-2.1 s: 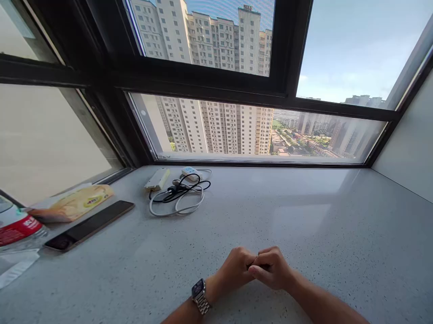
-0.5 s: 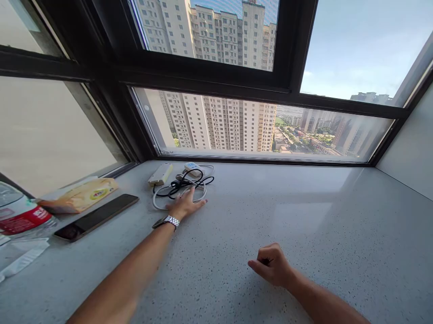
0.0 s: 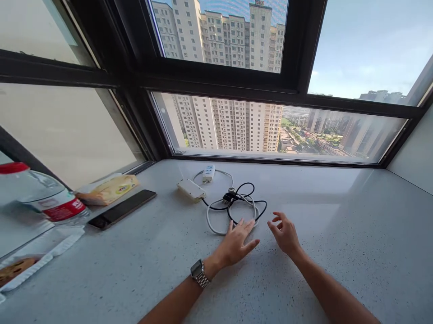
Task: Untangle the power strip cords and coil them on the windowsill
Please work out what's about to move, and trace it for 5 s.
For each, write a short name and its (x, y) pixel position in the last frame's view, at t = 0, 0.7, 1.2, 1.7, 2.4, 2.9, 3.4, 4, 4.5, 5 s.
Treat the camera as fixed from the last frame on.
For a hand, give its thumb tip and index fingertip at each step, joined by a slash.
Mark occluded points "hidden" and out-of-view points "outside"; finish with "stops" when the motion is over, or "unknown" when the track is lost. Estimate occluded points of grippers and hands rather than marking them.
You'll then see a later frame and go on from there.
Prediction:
cream power strip with black cord: (191, 190) (198, 200) (197, 201) (198, 200) (197, 200) (198, 202) (199, 203) (198, 203) (200, 205) (211, 206)
small white power strip with grey cord: (208, 174) (222, 182) (221, 182) (222, 182) (221, 182) (222, 182) (223, 182) (225, 180) (222, 182) (222, 182)
left hand: (257, 240)/(255, 222) (244, 201)/(245, 194) (248, 207)/(247, 197) (247, 208)/(248, 198) (246, 204)/(248, 198) (251, 199)/(250, 204) (249, 193)/(248, 195) (232, 195)/(231, 200) (241, 225)/(244, 223) (244, 214)/(246, 199)
right hand: (268, 220)/(271, 215) (263, 206)/(265, 201) (267, 207)/(267, 206) (263, 203)/(265, 200) (270, 207)/(270, 207) (271, 212)/(268, 211) (276, 200)/(277, 194) (264, 219)/(266, 217) (312, 187)/(313, 191) (343, 188)/(342, 189)

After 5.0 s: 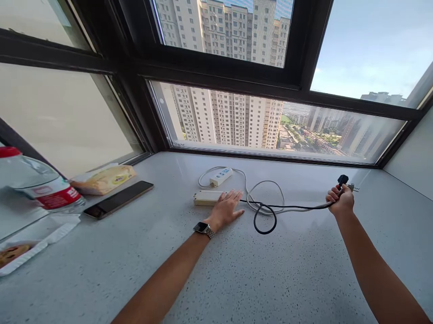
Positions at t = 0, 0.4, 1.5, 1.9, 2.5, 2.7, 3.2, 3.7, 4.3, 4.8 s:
cream power strip with black cord: (211, 198) (216, 197) (202, 196) (207, 197) (206, 196) (206, 196) stops
left hand: (241, 209)/(244, 194) (242, 206)/(254, 191) (236, 207)/(247, 196) (289, 201)/(287, 189) (291, 222)/(292, 197) (276, 217)/(278, 193) (278, 210)/(285, 195) (284, 202)/(288, 196) (306, 219)/(304, 193) (309, 218)/(302, 187)
right hand: (340, 186)/(339, 187) (360, 200)/(362, 201) unknown

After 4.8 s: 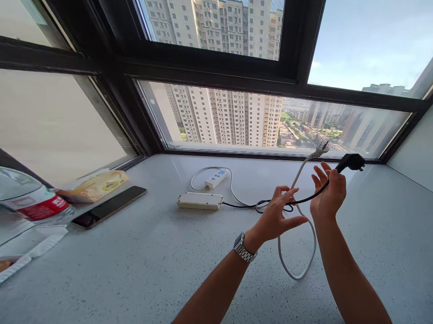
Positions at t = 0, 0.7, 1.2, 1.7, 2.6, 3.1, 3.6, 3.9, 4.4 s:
cream power strip with black cord: (200, 201) (200, 201) (202, 203) (200, 204) (245, 220) (338, 241) (394, 279) outside outside
small white power strip with grey cord: (216, 178) (216, 179) (216, 179) (216, 178) (221, 187) (236, 195) (236, 197) (245, 198) (260, 204)
left hand: (308, 223)/(301, 188) (296, 205)/(304, 206) (271, 184)/(275, 188) (251, 168)/(254, 169) (118, 163)/(141, 167) (159, 50)/(174, 71) (67, 13)/(97, 31) (184, 121)/(185, 130) (191, 165)/(187, 176)
right hand: (333, 169)/(327, 176) (308, 169)/(298, 179) (293, 181)/(289, 182) (271, 196)/(268, 201) (321, 182)/(319, 181) (378, 168)/(383, 176) (372, 220)/(392, 226) (428, 159)/outside (384, 188)/(395, 198)

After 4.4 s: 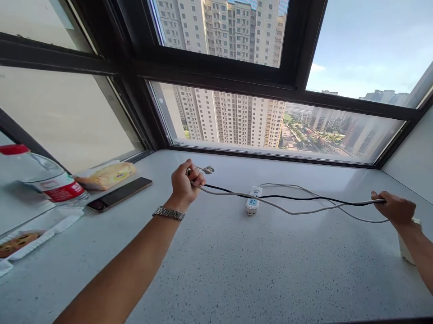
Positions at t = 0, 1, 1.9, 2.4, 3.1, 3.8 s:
cream power strip with black cord: (408, 245) (403, 257) (403, 257) (403, 257) (414, 261) (390, 249)
left hand: (193, 161)/(189, 170) (212, 235)/(212, 224) (193, 215)/(195, 211) (164, 245)/(165, 244) (294, 266)/(292, 229) (287, 263)/(290, 258)
right hand: (372, 191)/(382, 201) (330, 217)/(329, 200) (272, 246)/(272, 249) (303, 219)/(309, 237) (355, 225)/(355, 231) (241, 222)/(237, 214)

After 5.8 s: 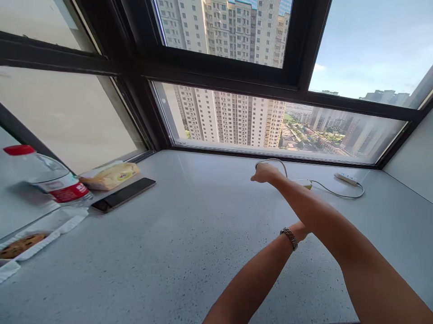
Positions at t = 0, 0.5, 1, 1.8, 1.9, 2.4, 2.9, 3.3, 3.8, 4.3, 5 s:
cream power strip with black cord: (304, 185) (289, 187) (294, 189) (289, 188) (286, 189) (282, 196) (279, 197) (272, 209) (274, 211) (275, 211) (284, 204)
left hand: (318, 216)/(321, 217) (265, 186)/(266, 193) (256, 173)/(254, 181) (240, 202)/(236, 214) (239, 200)/(240, 215) (254, 180)/(254, 186) (256, 181)/(259, 180) (262, 188)/(264, 182) (267, 184)/(266, 181) (263, 179)/(268, 179) (228, 187)/(225, 191)
right hand: (251, 181)/(257, 178) (235, 184)/(235, 195) (369, 238)/(346, 227) (323, 178)/(327, 186) (314, 167)/(315, 177) (262, 179)/(265, 192) (266, 183)/(267, 201) (270, 178)/(269, 195) (273, 174)/(265, 195) (271, 181)/(267, 184) (295, 185)/(301, 184)

